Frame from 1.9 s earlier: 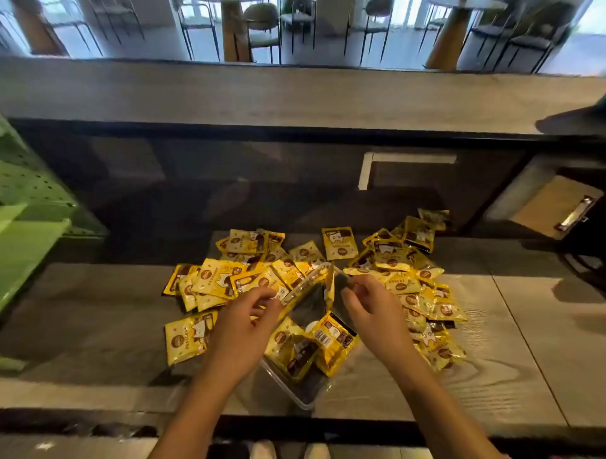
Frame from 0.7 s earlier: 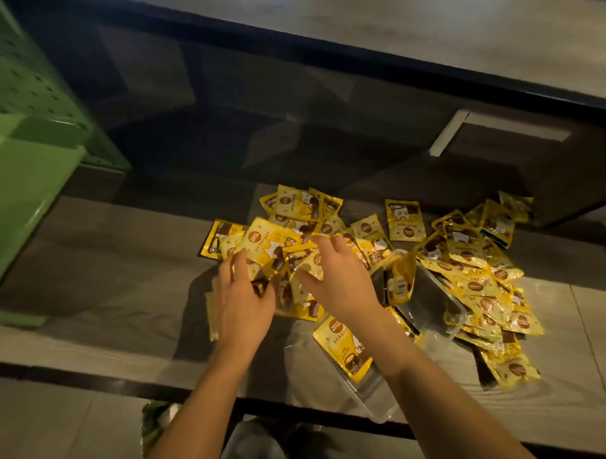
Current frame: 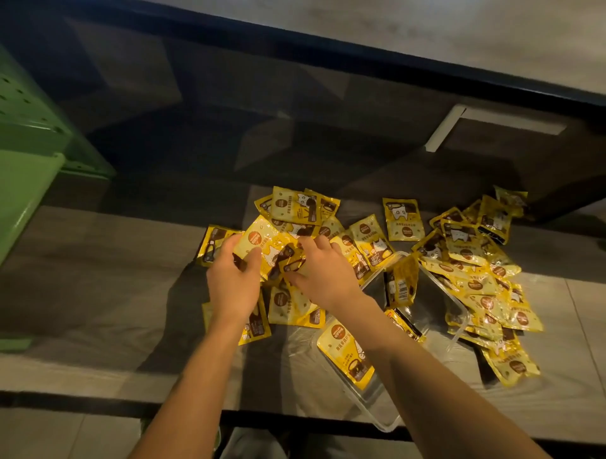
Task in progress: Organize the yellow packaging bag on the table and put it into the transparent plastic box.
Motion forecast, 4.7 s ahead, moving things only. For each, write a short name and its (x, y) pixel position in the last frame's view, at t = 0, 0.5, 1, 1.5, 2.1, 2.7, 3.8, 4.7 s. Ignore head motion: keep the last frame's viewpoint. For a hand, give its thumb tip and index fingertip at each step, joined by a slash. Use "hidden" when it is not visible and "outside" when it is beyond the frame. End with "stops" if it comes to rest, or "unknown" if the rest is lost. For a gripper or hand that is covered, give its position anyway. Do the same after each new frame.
stack of yellow packets: (264, 244) (257, 235) (260, 234) (318, 255) (345, 278) (354, 289) (343, 286) (365, 291)
yellow packet: (401, 282) (401, 282) (401, 282) (401, 282) (409, 277) (410, 267) hidden hidden
yellow packet: (347, 354) (347, 354) (347, 354) (347, 354) (347, 354) (347, 354) (347, 353) (426, 286)
left hand: (256, 246)/(239, 233) (254, 233)/(235, 206) (248, 231)/(252, 225) (330, 254)/(332, 240) (352, 267)/(352, 265) (361, 282)/(373, 278) (354, 281)/(347, 250) (377, 281)/(380, 272)
right hand: (286, 270)/(299, 237) (292, 269)/(296, 239) (269, 231)/(276, 223) (322, 266)/(338, 271) (414, 278)/(432, 237) (430, 257)/(428, 264) (344, 336)/(368, 327) (420, 290)/(404, 282)

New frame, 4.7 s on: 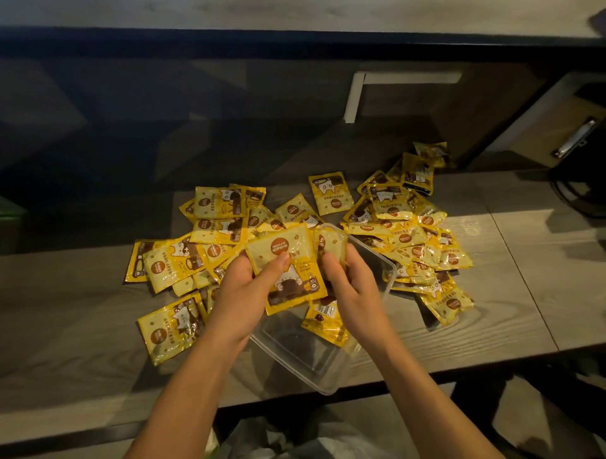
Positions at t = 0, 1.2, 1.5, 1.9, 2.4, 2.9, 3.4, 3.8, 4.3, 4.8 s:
stack of yellow packets: (286, 268) (313, 275) (297, 280) (289, 277) (303, 257) (303, 259) (300, 261) (310, 255) (339, 261) (330, 257)
yellow packet: (326, 320) (326, 320) (326, 320) (333, 316) (332, 286) (351, 274) (351, 247) (331, 256) hidden hidden
left hand: (286, 254)/(291, 246) (305, 265)/(314, 253) (285, 271)/(289, 258) (276, 269)/(279, 253) (299, 248)/(279, 201) (301, 250)/(296, 226) (291, 245)/(292, 227) (312, 233)/(292, 226) (345, 254)/(340, 230) (319, 255)/(306, 229)
right hand: (325, 253)/(313, 250) (340, 266)/(327, 256) (318, 310)/(329, 273) (320, 293)/(326, 278) (353, 260)/(344, 278) (350, 257)/(360, 267) (350, 262)/(353, 247) (319, 273)/(326, 278) (335, 275)/(333, 249) (333, 267)/(331, 250)

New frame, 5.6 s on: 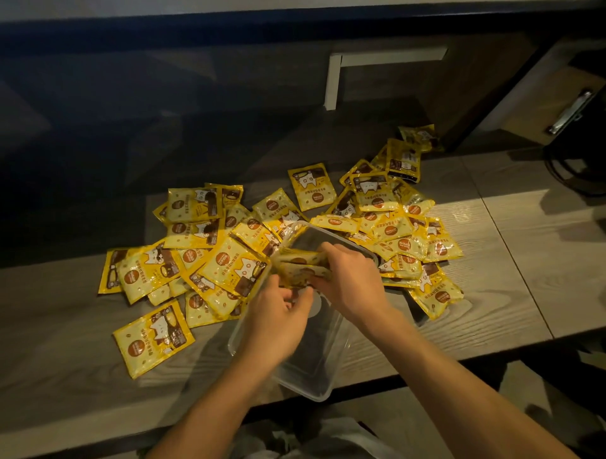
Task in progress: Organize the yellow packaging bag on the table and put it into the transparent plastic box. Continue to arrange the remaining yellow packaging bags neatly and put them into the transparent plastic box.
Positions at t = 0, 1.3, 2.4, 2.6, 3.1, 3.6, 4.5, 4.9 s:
transparent plastic box: (303, 312) (292, 314) (287, 326) stops
stack of yellow packets: (303, 267) (314, 248) (342, 280) (346, 285) (346, 287) (352, 286) (338, 280) (338, 279)
left hand: (307, 284)/(290, 278) (313, 287)/(304, 249) (324, 300)/(329, 262) (324, 309)/(328, 268) (338, 319)/(324, 271) (345, 320)/(321, 258) (326, 310)/(304, 253) (334, 317)/(300, 254)
right hand: (308, 275)/(319, 256) (324, 254)/(332, 228) (339, 291)/(360, 254) (325, 308)/(357, 244) (348, 320)/(349, 263) (346, 318)/(357, 250) (347, 297)/(366, 300) (416, 269)/(426, 266)

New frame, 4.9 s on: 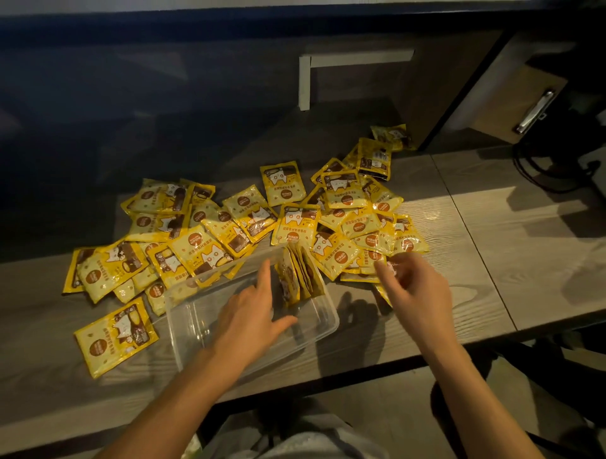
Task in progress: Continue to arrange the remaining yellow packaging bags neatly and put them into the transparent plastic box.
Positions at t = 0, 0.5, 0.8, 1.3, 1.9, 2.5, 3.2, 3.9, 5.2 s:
stack of yellow packets: (401, 286) (400, 286) (416, 291) (336, 253) (298, 239) (293, 231) (269, 242) (262, 246) (252, 300)
yellow packet: (405, 237) (405, 237) (405, 237) (404, 232) (402, 226) (337, 261) (268, 239) hidden hidden
yellow packet: hidden hidden hidden hidden (358, 220) (356, 221) (353, 222) (372, 217) (251, 301)
left hand: (299, 312)/(266, 251) (381, 285)/(376, 265) (390, 287)/(386, 248) (329, 263)/(326, 251) (300, 233)/(301, 243) (290, 223)/(286, 244) (268, 256)/(267, 238) (267, 253)/(217, 198) (233, 299)/(228, 238)
right hand: (376, 262)/(388, 260) (390, 284)/(401, 288) (408, 287)/(409, 264) (398, 235)/(400, 217) (395, 229)/(402, 227) (328, 247)/(316, 227) (351, 215)/(377, 215) (377, 226)/(381, 212) (259, 284)/(253, 270)

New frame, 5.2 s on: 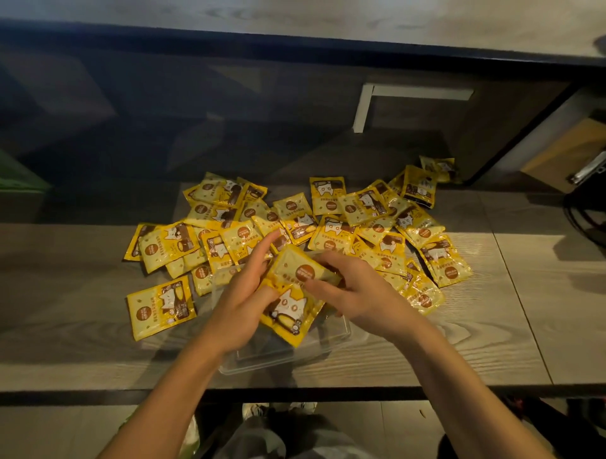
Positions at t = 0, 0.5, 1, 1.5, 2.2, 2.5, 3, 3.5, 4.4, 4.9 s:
stack of yellow packets: (343, 276) (343, 276) (343, 276) (334, 269) (332, 273) (332, 272) (314, 277) (334, 271) stops
stack of yellow packets: (294, 293) (298, 283) (308, 282) (319, 285) (313, 281) (309, 282) (300, 283) stops
stack of yellow packets: (244, 241) (244, 241) (244, 241) (244, 241) (244, 241) (244, 241) (244, 241) (253, 231) (269, 234) (238, 197)
yellow packet: (295, 216) (295, 216) (295, 216) (295, 216) (295, 216) (295, 216) (295, 216) (294, 216) (297, 227) (278, 191)
left hand: (278, 289)/(285, 232) (312, 319)/(282, 248) (297, 310)/(291, 258) (308, 317)/(301, 258) (309, 309)/(299, 258) (307, 316)/(296, 267) (290, 294)/(294, 261) (257, 224)/(257, 218) (266, 221)/(266, 224) (218, 188)/(229, 191)
right hand: (305, 279)/(299, 266) (301, 289)/(306, 278) (307, 292)/(316, 284) (331, 301)/(354, 272) (346, 296)/(351, 268) (339, 292)/(356, 263) (311, 232)/(317, 215) (290, 223)/(303, 214) (285, 235)/(302, 212) (267, 190)/(290, 165)

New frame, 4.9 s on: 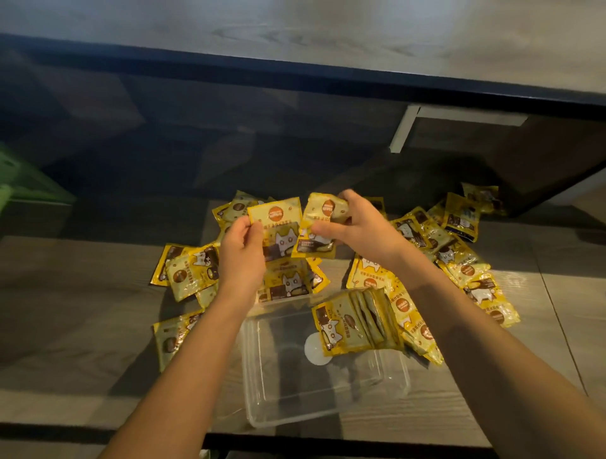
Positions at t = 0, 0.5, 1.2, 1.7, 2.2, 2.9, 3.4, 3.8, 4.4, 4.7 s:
stack of yellow packets: (276, 229) (245, 255) (213, 249) (211, 255) (156, 288) (131, 299) (157, 283) (198, 274) stops
yellow packet: (320, 225) (247, 253) hidden hidden hidden hidden hidden hidden hidden hidden
yellow packet: hidden hidden (295, 249) (231, 257) (152, 293) hidden hidden hidden hidden hidden
yellow packet: (176, 339) (176, 339) (176, 339) (176, 339) (176, 339) (180, 343) (172, 274) (185, 280) (183, 286) (185, 281)
left hand: (256, 219)/(267, 222) (248, 251)/(245, 227) (204, 243)/(164, 205) (194, 242)/(203, 221) (148, 296)/(92, 257) (123, 311)/(84, 277) (149, 292)/(134, 255) (174, 270)/(157, 244) (195, 279)/(209, 257) (195, 273)/(212, 254)
right hand: (310, 226)/(331, 194) (251, 221)/(255, 234) (283, 238)/(303, 218) (218, 246)/(239, 237) (188, 274)/(193, 272) (182, 332)/(185, 298) (180, 263)/(183, 253) (193, 275)/(214, 264) (209, 270)/(217, 248) (247, 246)/(262, 237)

